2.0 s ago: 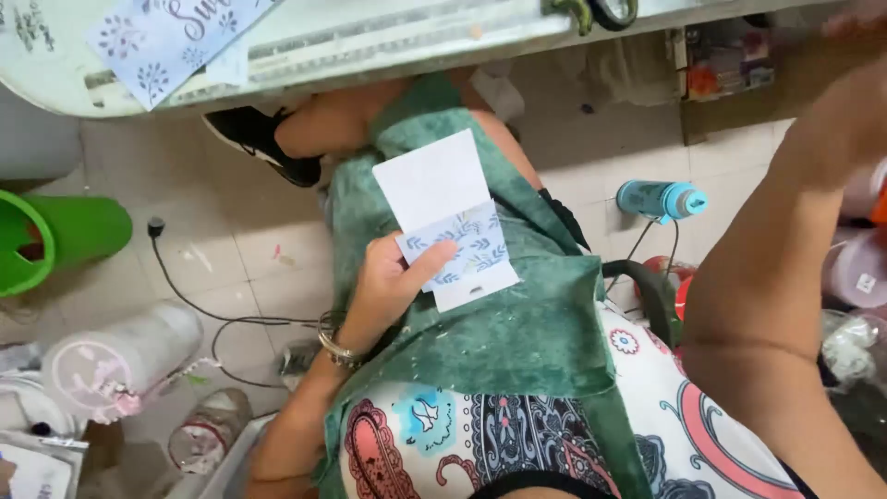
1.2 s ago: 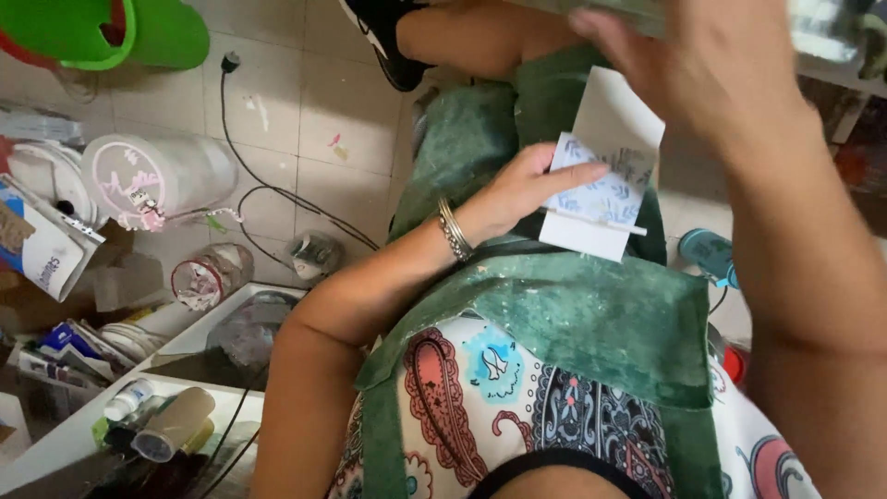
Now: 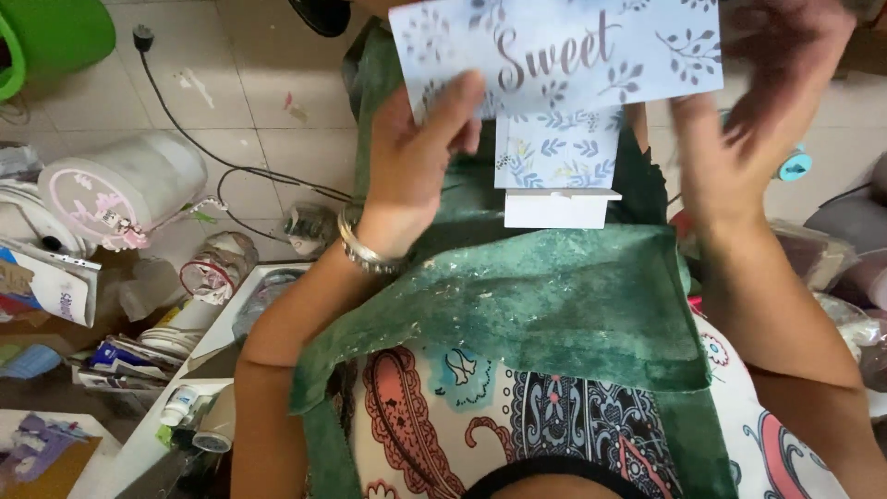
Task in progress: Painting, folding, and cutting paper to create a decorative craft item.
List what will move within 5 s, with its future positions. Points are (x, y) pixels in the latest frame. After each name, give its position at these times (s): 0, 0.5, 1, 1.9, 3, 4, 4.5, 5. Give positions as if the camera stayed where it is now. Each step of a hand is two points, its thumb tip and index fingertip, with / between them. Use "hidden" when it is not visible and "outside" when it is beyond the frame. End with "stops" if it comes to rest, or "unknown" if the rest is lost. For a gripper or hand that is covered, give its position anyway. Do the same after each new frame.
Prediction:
small white box with blue leaf-patterned panel: (557, 146) (558, 143) (559, 142) (556, 148) (561, 153) (562, 167) (567, 179) (568, 195)
blue paper strip printed with 'Sweet': (557, 55) (578, 52) (577, 49) (570, 60) (576, 66) (568, 80) (588, 96) (599, 106)
left hand: (475, 95)/(477, 100) (496, 79)/(495, 83) (492, 68)/(497, 67) (486, 80)/(488, 70) (492, 85)/(498, 76) (497, 108)/(492, 61) (504, 129)/(499, 68) (527, 168)/(476, 54)
right hand: (682, 78)/outside (660, 77)/(675, 63) (657, 64)/(657, 65) (639, 81)/(643, 82) (644, 88)/(650, 89) (636, 102)/(637, 107) (658, 123)/(661, 122) (685, 145)/(690, 143)

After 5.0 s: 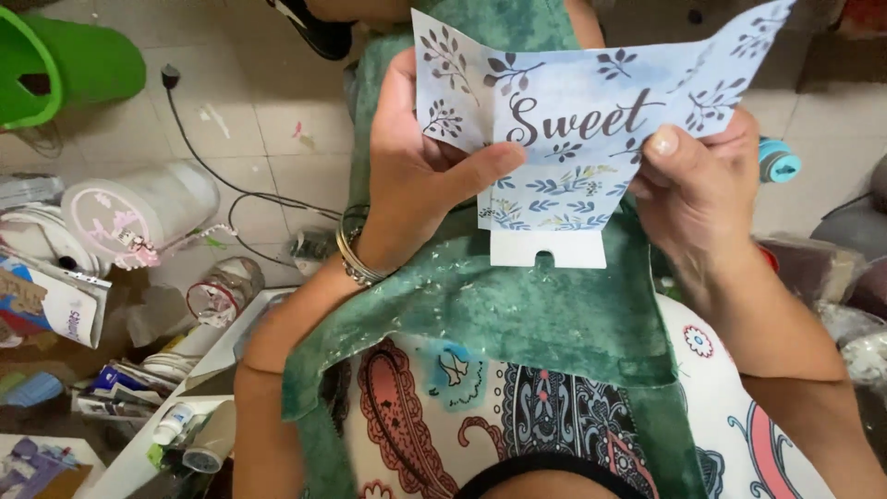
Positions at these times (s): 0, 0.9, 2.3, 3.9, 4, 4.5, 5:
small white box with blue leaf-patterned panel: (552, 187) (542, 203) (548, 205) (550, 214) (550, 211) (550, 198) (539, 194)
blue paper strip printed with 'Sweet': (582, 108) (567, 117) (578, 119) (569, 138) (570, 138) (583, 120) (577, 112)
left hand: (512, 162)/(462, 60) (477, 157)/(479, 126) (535, 203)/(512, 143) (515, 205)/(502, 146) (517, 205)/(502, 146) (506, 193)/(504, 154) (477, 148)/(476, 121)
right hand: (659, 138)/(664, 137) (648, 140)/(657, 155) (630, 166)/(689, 106) unknown

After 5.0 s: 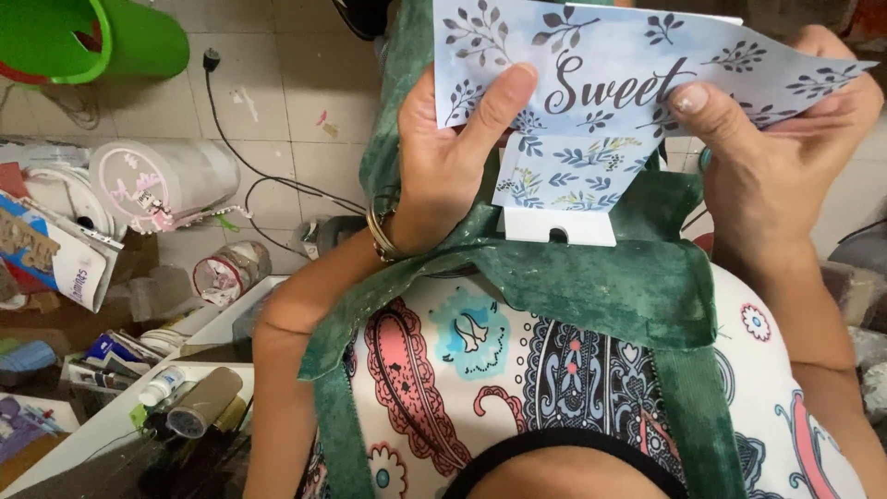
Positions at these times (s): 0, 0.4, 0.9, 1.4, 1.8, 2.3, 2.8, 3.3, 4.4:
small white box with blue leaf-patterned panel: (571, 158) (571, 161) (570, 166) (573, 166) (572, 167) (564, 166) (564, 172) stops
blue paper strip printed with 'Sweet': (617, 75) (619, 78) (616, 84) (620, 83) (617, 88) (606, 87) (596, 93) stops
left hand: (521, 94)/(522, 67) (520, 95)/(524, 74) (522, 97)/(528, 75) (531, 162)/(507, 96) (523, 161)/(516, 110) (536, 147)/(533, 126) (529, 155)/(524, 118) (521, 157)/(510, 117) (526, 158)/(522, 128)
right hand: (688, 98)/(776, 73) (679, 97)/(751, 97) (679, 97)/(753, 105) (679, 97)/(755, 87) (671, 101)/(759, 77) (644, 140)/(746, 47) (629, 152)/(706, 73) (657, 143)/(680, 135) (657, 148)/(688, 127)

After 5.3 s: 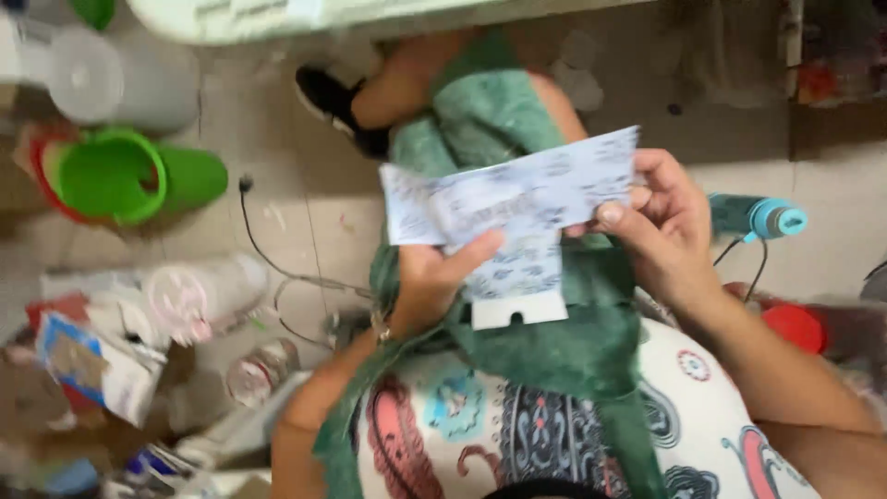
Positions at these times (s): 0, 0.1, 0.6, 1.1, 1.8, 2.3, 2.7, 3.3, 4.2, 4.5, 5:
small white box with blue leaf-patterned panel: (513, 263) (475, 254) (310, 312) (413, 288) (508, 284) (521, 267) (518, 280) (522, 276) (531, 256) stops
blue paper strip printed with 'Sweet': (502, 198) (452, 180) (194, 303) (351, 260) (511, 195) (519, 213) (522, 211) (528, 218) (525, 205) (520, 199) (527, 211)
left hand: (485, 246)/(464, 190) (428, 237)/(404, 193) (257, 338)/(257, 302) (362, 293)/(364, 271) (491, 252)/(482, 226) (498, 259)/(492, 236) (508, 261)/(498, 229) (518, 261)/(517, 236) (493, 243)/(508, 236) (494, 242)/(506, 232) (503, 253)/(515, 234)
right hand: (616, 202)/(616, 154) (688, 128)/(671, 105) outside (576, 70)/(564, 58) (507, 359)/(472, 243) (515, 294)/(534, 172) (527, 309)/(496, 209) (552, 275)/(508, 189) (581, 218)/(572, 174) (572, 209)/(583, 159) (586, 197)/(592, 141)

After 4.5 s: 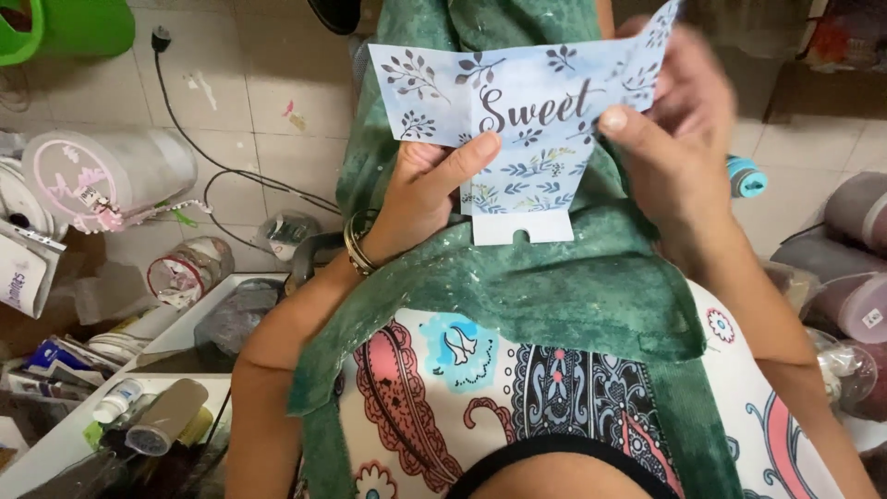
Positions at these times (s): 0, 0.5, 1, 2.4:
small white box with blue leaf-patterned panel: (527, 172) (536, 178) (534, 179) (535, 191)
blue paper strip printed with 'Sweet': (534, 94) (542, 113) (544, 114) (571, 132)
left hand: (485, 151)/(502, 140) (497, 167)/(516, 145) (497, 168)/(515, 154) (514, 163)/(526, 176)
right hand: (599, 121)/(641, 44) (625, 106)/(667, 15) (645, 78)/(673, 12) (560, 103)/(584, 103)

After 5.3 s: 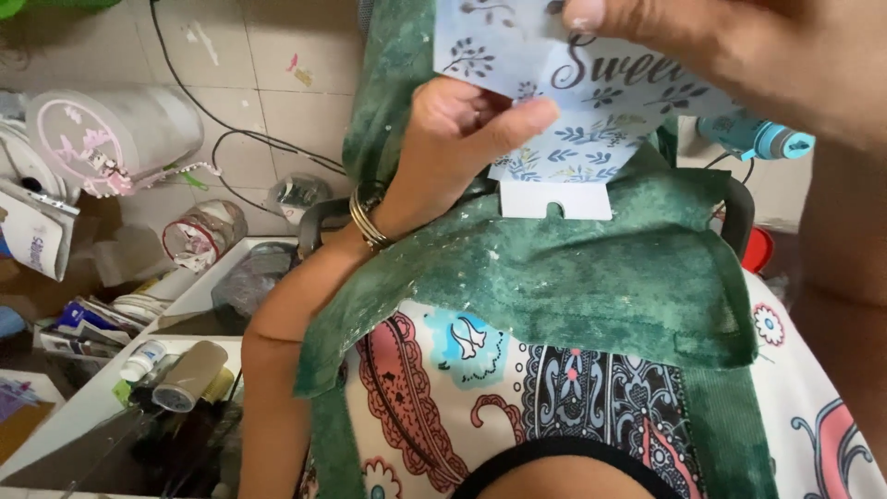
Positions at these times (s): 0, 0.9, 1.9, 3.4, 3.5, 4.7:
small white box with blue leaf-patterned panel: (565, 146) (553, 141) (548, 136) stops
blue paper strip printed with 'Sweet': (610, 58) (574, 51) (574, 45) (570, 42) (567, 37) (556, 39)
left hand: (533, 118)/(534, 104) (503, 116)/(498, 132) (478, 103)/(488, 136) (482, 111)/(503, 123) (480, 110)/(499, 123) (488, 107)/(487, 134)
right hand: outside/(585, 13) (615, 108)/(669, 33) (651, 96)/(646, 75) (747, 41)/(695, 65) (767, 41)/(717, 79) (649, 73)/(649, 57)

